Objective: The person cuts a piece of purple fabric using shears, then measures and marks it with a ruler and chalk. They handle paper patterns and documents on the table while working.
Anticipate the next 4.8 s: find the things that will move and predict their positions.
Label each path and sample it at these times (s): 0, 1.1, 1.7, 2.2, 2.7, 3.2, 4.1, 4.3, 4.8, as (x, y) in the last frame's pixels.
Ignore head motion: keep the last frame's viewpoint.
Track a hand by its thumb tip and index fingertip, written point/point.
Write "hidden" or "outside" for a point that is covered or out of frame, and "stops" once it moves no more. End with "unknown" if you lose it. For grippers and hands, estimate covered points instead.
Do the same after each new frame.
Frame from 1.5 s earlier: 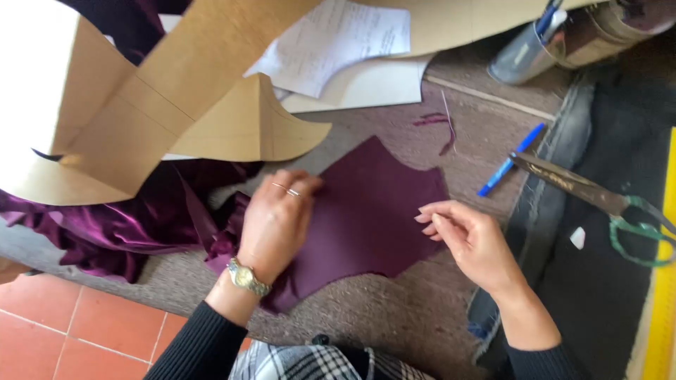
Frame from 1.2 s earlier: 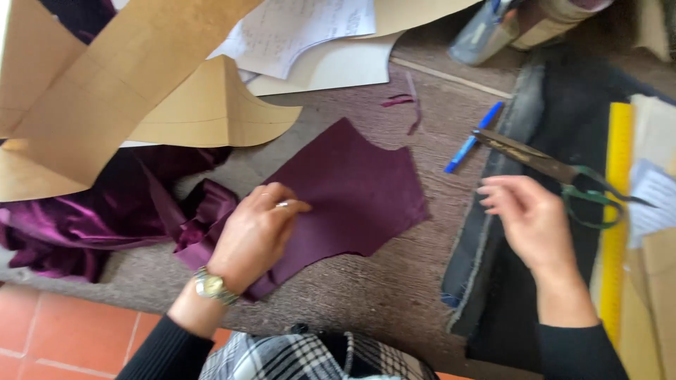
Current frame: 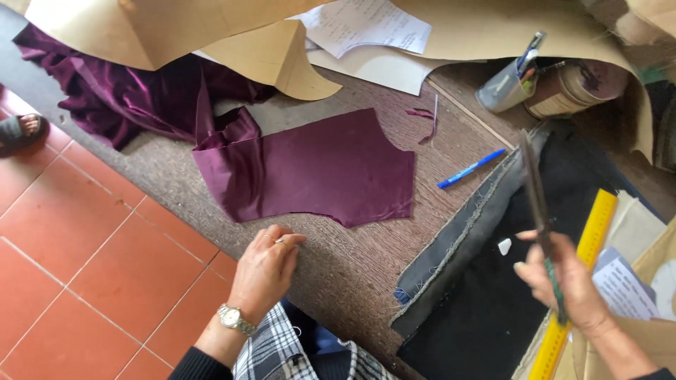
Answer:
green-handled shears: (545, 241) (427, 280) (421, 278) stops
left hand: (295, 249)/(303, 240) (336, 229)/(341, 235) stops
right hand: (519, 269)/(522, 239) (427, 280)/(434, 305) (413, 282)/(398, 285) (411, 288)/(397, 289) (412, 290)/(429, 307) (413, 291)/(424, 309) (412, 291)/(425, 308) (413, 292)/(426, 309) (411, 290)/(409, 308)

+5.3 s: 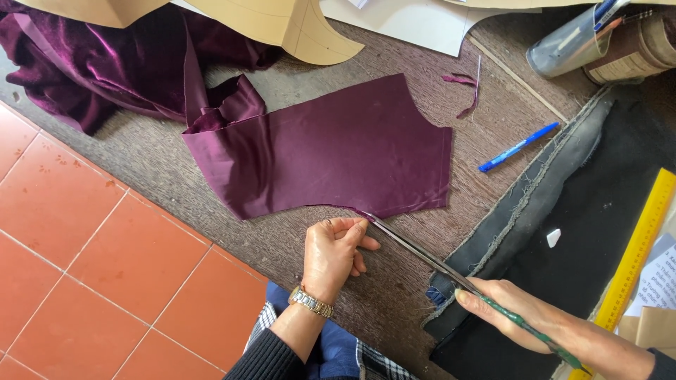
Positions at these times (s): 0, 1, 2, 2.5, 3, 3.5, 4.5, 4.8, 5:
green-handled shears: (469, 287) (474, 274) (476, 264) (475, 244) (475, 241) (473, 230) (469, 224) (459, 218) (458, 218)
left hand: (364, 222)/(369, 228) (366, 238)/(367, 221) stops
right hand: (457, 295)/(476, 314) (467, 278)/(492, 301) (473, 279)/(482, 292) (468, 252)/(499, 266) (471, 256)/(494, 267) (470, 245)/(482, 256) (468, 239)/(486, 248) (454, 235)/(472, 243) (450, 234)/(481, 233)

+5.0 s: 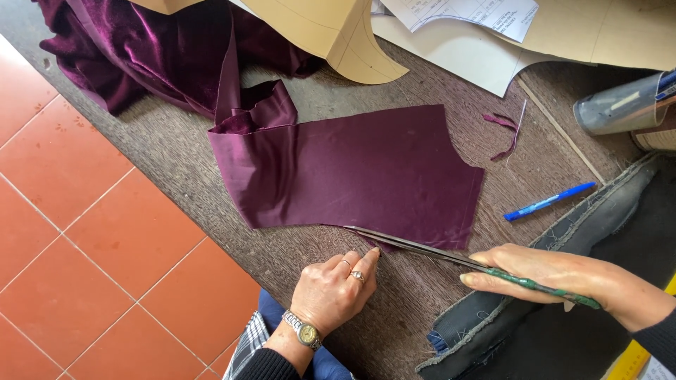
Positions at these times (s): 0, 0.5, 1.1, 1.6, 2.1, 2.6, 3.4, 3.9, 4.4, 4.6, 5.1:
green-handled shears: (475, 266) (472, 259) (529, 289) (632, 312) (629, 306) stops
thin purple fabric scrap: hidden hidden (363, 247) (367, 255) (367, 255) (365, 259) (519, 147) (511, 148) stops
left hand: (374, 265)/(378, 251) (375, 262)/(378, 252) (380, 268)/(366, 279) (361, 256)/(359, 250) (347, 256)/(351, 249) (373, 260)/(357, 260) (534, 133)/(537, 130) (424, 173)/(441, 119) (413, 211)/(422, 158) (378, 187)/(384, 136) (301, 139)/(297, 117)
right hand: (465, 282)/(497, 287) (463, 278)/(486, 282) (512, 309)/(549, 305) (602, 316)/(627, 327) (610, 335)/(651, 325) (535, 277)/(536, 294) (527, 269)/(536, 306) (552, 257)/(540, 278) (428, 186)/(455, 149) (485, 188)/(501, 157) (453, 144)/(466, 131)

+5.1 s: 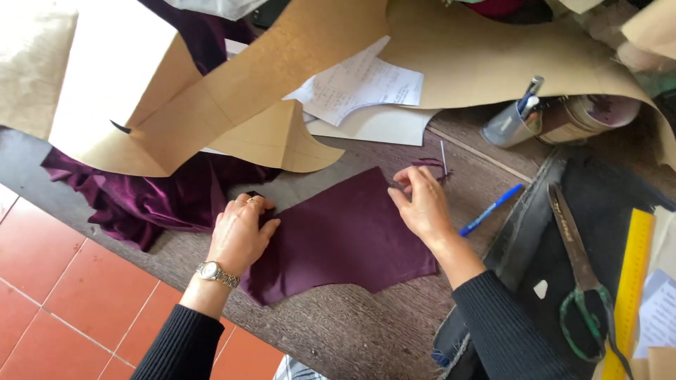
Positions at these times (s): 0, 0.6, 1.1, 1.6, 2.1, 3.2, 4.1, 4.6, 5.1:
purple velvet fabric piece: (327, 237) (327, 236) (330, 239) (324, 209) (311, 271) (306, 269) (306, 269) (306, 269) (317, 269)
left hand: (277, 225)/(270, 209) (277, 228)/(273, 208) (276, 241)/(271, 217) (245, 225)/(241, 208) (248, 343)/(265, 312) (343, 288)/(330, 246) (345, 312)/(348, 285) (351, 312)/(354, 286) (360, 315)/(364, 288)
right hand: (391, 193)/(397, 180) (383, 195)/(391, 179) (375, 188)/(377, 177) (397, 192)/(402, 169) (377, 339)/(363, 322) (391, 256)/(402, 222) (410, 270)/(403, 254) (412, 273)/(394, 263) (407, 272)/(389, 266)

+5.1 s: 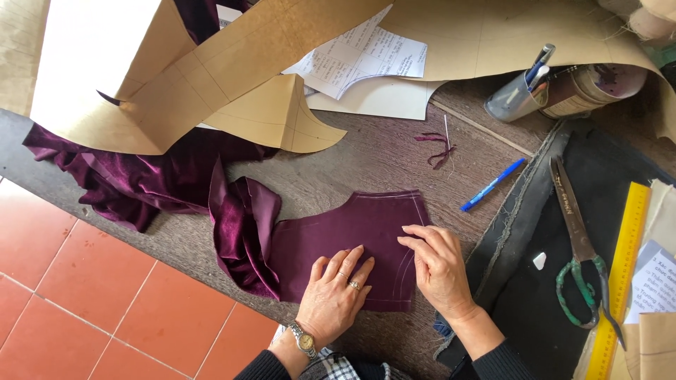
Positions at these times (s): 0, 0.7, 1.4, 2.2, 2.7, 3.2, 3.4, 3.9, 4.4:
yellow ruler: (620, 281) (620, 281) (620, 281) (620, 281) (620, 281) (620, 281) (646, 325) outside (327, 339)
white tailor's chalk: (540, 261) (540, 261) (540, 261) (544, 255) (649, 287) (646, 312) (621, 310) outside (383, 337)
left hand: (369, 286)/(372, 260) (369, 284)/(374, 258) (371, 285)/(377, 258) (369, 286)/(377, 258) (368, 283)/(375, 255) (367, 281)/(376, 254) (368, 284)/(378, 258) (360, 291)/(370, 267) (304, 309)/(318, 290)
right hand: (417, 243)/(398, 238) (423, 241)/(405, 236) (480, 246)/(461, 241) (540, 261)/(548, 258) (637, 284)/(643, 285) (631, 307)/(634, 312) (607, 306)/(608, 309) outside (375, 341)/(386, 341)

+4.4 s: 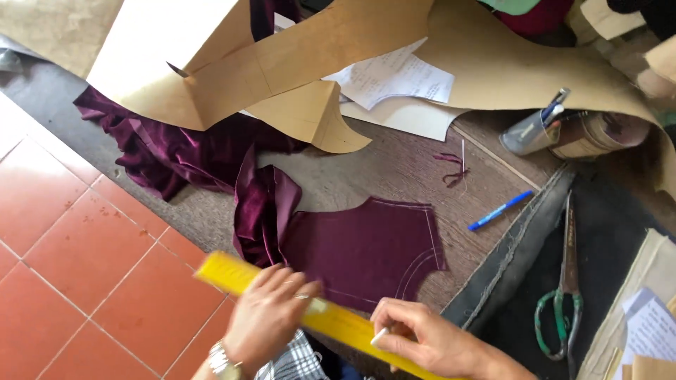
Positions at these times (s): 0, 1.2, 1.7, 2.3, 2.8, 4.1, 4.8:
yellow ruler: (333, 320) (312, 274) (312, 271) (311, 273) (309, 273) (299, 275) (299, 276)
white tailor's chalk: (379, 337) (387, 164) (374, 192) (375, 195) (376, 197) (372, 193) (373, 199)
left hand: (303, 303)/(320, 286) (336, 279)/(325, 251) (336, 278)/(325, 248) (336, 280)/(325, 249) (335, 277)/(324, 247) (327, 278)/(319, 249) (328, 278)/(320, 250)
right hand: (372, 340)/(382, 341) (387, 167)/(380, 161) (377, 193)/(375, 192) (378, 193)/(376, 192) (378, 195)/(377, 192) (373, 193)/(373, 192) (375, 199)/(375, 197)

